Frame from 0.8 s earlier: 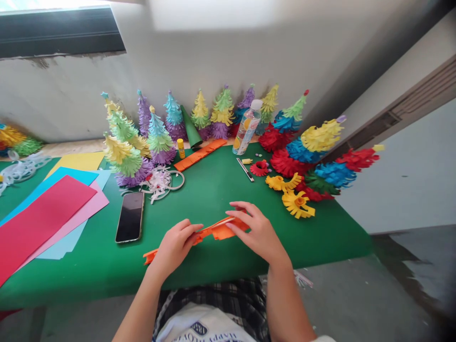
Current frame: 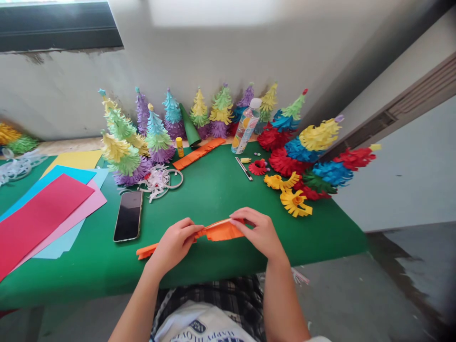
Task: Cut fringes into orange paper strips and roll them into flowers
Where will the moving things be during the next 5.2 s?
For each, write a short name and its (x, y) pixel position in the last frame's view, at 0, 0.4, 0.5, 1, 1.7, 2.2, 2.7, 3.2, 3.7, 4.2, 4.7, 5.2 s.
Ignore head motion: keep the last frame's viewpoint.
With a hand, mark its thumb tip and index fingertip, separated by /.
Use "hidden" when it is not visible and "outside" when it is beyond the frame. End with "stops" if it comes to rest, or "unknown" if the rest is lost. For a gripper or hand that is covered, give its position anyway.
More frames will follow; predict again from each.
orange fringed paper strip: (198, 234) (202, 229) (202, 228) (205, 225) (211, 226) (186, 223) (190, 221) (188, 222) (189, 223) stops
left hand: (193, 232)/(206, 230) (197, 226)/(209, 222) (199, 224)/(210, 221) (203, 221)/(208, 223) (211, 220)/(215, 222) (214, 216)/(218, 221) (218, 219)/(218, 224) (216, 220)/(215, 225) (218, 224)/(216, 228) (217, 220)/(218, 221) (218, 222)/(218, 225) (218, 229)/(220, 226)

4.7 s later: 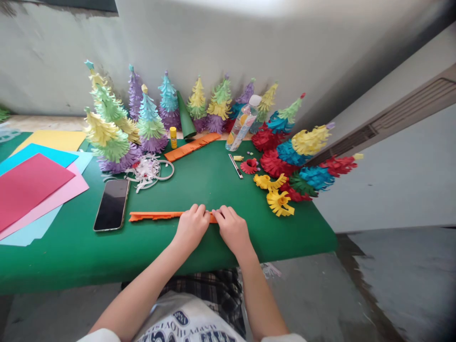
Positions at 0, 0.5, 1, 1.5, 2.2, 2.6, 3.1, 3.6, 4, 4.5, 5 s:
orange fringed paper strip: (178, 215) (179, 216) (179, 217) (179, 219) (178, 221) (178, 223) stops
left hand: (204, 216)/(205, 219) (204, 223)/(207, 220) (204, 228)/(209, 217) (205, 229)/(208, 216) (202, 234)/(207, 220) (203, 235)/(208, 222) (204, 236)/(208, 223) (203, 240)/(209, 225) stops
right hand: (217, 213)/(213, 214) (218, 219)/(212, 215) (214, 226)/(212, 216) (211, 230)/(211, 219) (211, 232)/(211, 219) (212, 232)/(209, 220) stops

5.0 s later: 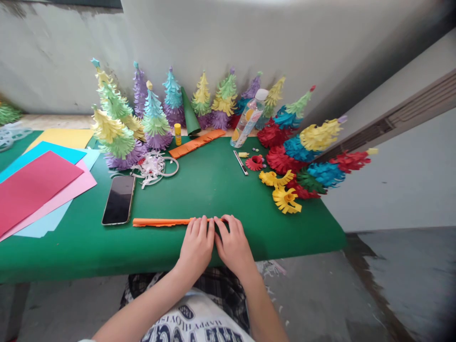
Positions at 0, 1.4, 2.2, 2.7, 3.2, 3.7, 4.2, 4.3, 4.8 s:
orange fringed paper strip: (183, 221) (184, 223) (183, 224) (183, 224) (183, 224) (182, 226) (182, 230) (182, 231) (181, 235)
left hand: (206, 235)/(212, 220) (207, 234)/(212, 219) (207, 237)/(212, 222) (208, 238)/(212, 223) (207, 236)/(213, 222) (209, 238)/(212, 224) (208, 233)/(211, 230) (206, 233)/(211, 230) (207, 234)/(211, 235)
right hand: (216, 230)/(214, 219) (219, 233)/(213, 220) (221, 235)/(213, 223) (222, 236)/(213, 224) (222, 236)/(213, 221) (221, 236)/(214, 223) (224, 239)/(215, 226) (224, 239)/(216, 224) (224, 239)/(216, 231)

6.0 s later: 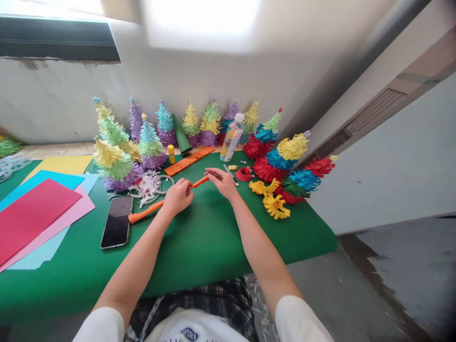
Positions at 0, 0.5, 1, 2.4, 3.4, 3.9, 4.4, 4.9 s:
orange fringed paper strip: (163, 203) (161, 206) (161, 205) (189, 188) (184, 186) (192, 192) (206, 184) (215, 183)
thin wooden stick: hidden hidden hidden (225, 166) (216, 168) (211, 169) stops
right hand: (206, 176)/(203, 171) (204, 183)/(202, 179) (203, 184)/(203, 179) (221, 167)/(220, 166) (219, 184)/(218, 184) (200, 184)/(195, 185) (224, 172)/(219, 168) (232, 169)/(227, 164)

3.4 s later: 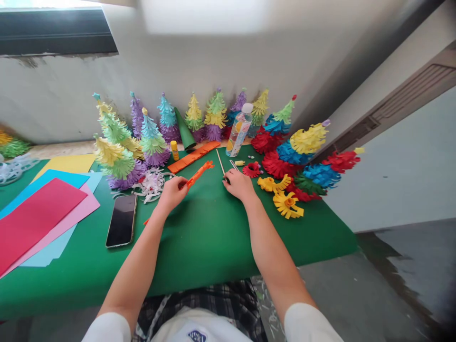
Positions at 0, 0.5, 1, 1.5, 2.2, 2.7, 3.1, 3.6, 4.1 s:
orange fringed paper strip: (188, 183) (197, 190) (211, 181) (221, 180) (213, 176) (222, 181) (213, 179) (196, 174) (194, 180)
left hand: (186, 186)/(190, 186) (198, 191)/(199, 191) (198, 194)/(198, 200) (198, 214)/(196, 216) (185, 196)/(187, 206) (197, 215)/(194, 219) (190, 208)/(195, 211) (163, 166)/(166, 158) (166, 164)/(166, 159)
right hand: (225, 181)/(224, 180) (205, 181)/(200, 182) (231, 167)/(225, 164) (240, 165)/(234, 160) (232, 167)/(228, 162) (239, 165)/(236, 160) (231, 167)/(227, 164) (210, 182)/(211, 174) (210, 186)/(212, 173)

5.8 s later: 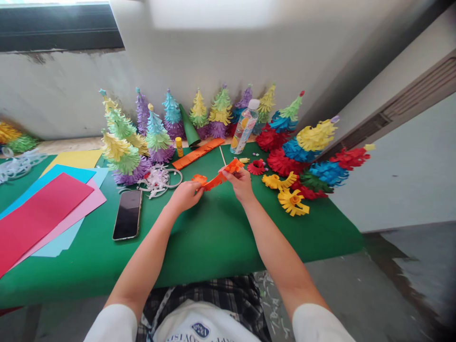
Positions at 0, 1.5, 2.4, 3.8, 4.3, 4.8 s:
orange fringed paper strip: (215, 181) (215, 192) (199, 173) (196, 175) (198, 179) (214, 187)
left hand: (202, 189)/(203, 194) (213, 196)/(217, 205) (186, 170)/(188, 159) (198, 174)/(201, 171) (196, 177)/(203, 180) (217, 203)/(213, 208)
right hand: (223, 171)/(221, 172) (214, 178)/(219, 170) (207, 180)/(210, 169) (205, 185)/(199, 186) (211, 175)/(210, 174) (213, 179)/(218, 160)

